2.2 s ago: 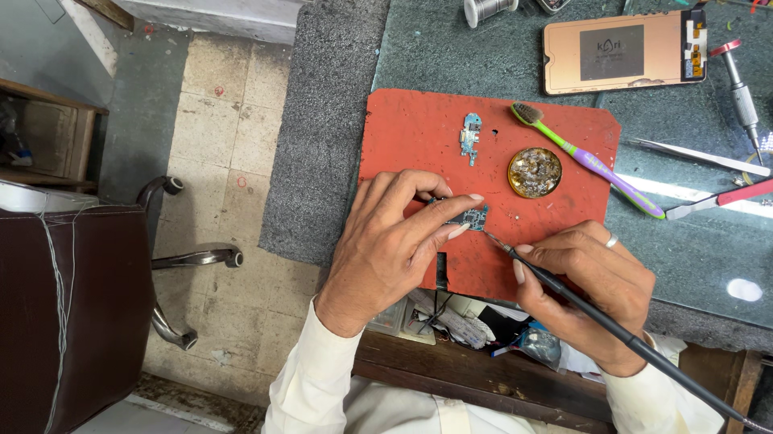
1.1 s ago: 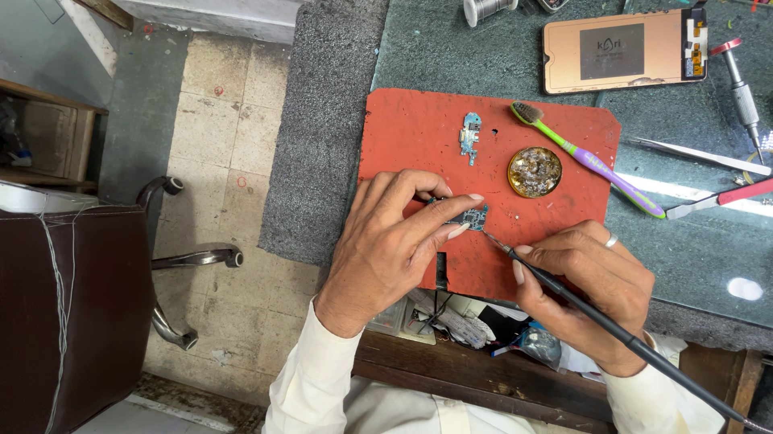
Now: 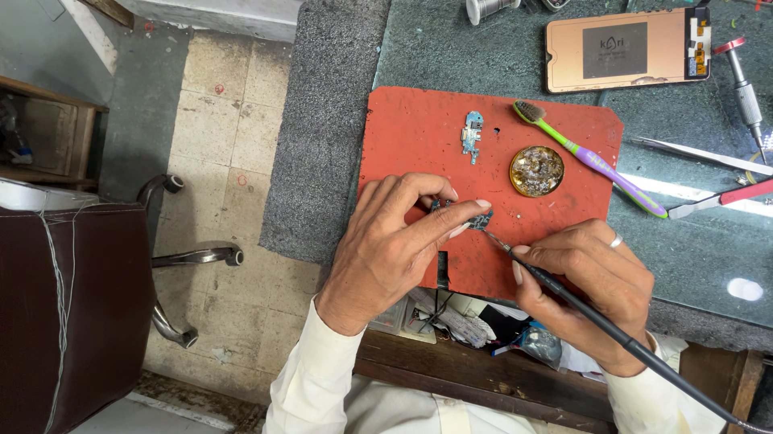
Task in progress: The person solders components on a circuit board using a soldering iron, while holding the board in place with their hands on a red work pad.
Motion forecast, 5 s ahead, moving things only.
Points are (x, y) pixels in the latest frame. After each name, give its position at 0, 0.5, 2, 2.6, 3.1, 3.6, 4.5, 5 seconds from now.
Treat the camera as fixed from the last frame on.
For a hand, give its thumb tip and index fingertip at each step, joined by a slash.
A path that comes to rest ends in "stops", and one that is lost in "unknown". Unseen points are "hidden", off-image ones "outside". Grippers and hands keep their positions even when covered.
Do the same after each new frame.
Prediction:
black soldering iron: (589, 313) (589, 313) (599, 310) (601, 308) (593, 314) (592, 312) (572, 312) (571, 312)
left hand: (451, 231)/(483, 202) (451, 232)/(483, 204) (462, 234)/(478, 196) (448, 228)/(472, 194) (441, 226)/(478, 181) (471, 243)/(460, 175) (465, 242)/(474, 191) (467, 241)/(474, 192)
right hand: (519, 265)/(528, 259) (519, 263)/(527, 258) (545, 257)/(547, 245) (552, 253)/(544, 240) (525, 261)/(536, 241) (524, 259)/(534, 240) (514, 263)/(522, 249) (512, 262)/(521, 249)

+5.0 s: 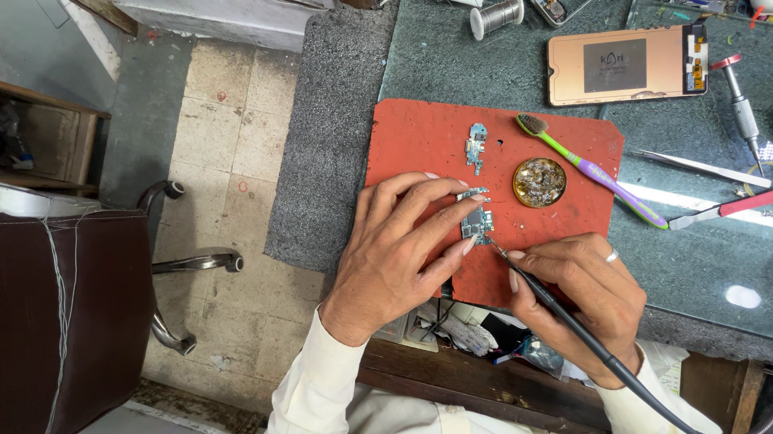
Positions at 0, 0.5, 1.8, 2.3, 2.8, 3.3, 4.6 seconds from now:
left hand: (468, 251)/(476, 202) (469, 252)/(476, 203) (468, 250)/(476, 204) (469, 250)/(477, 204) (469, 252)/(477, 199) (470, 251)/(470, 181) (471, 251)/(474, 183)

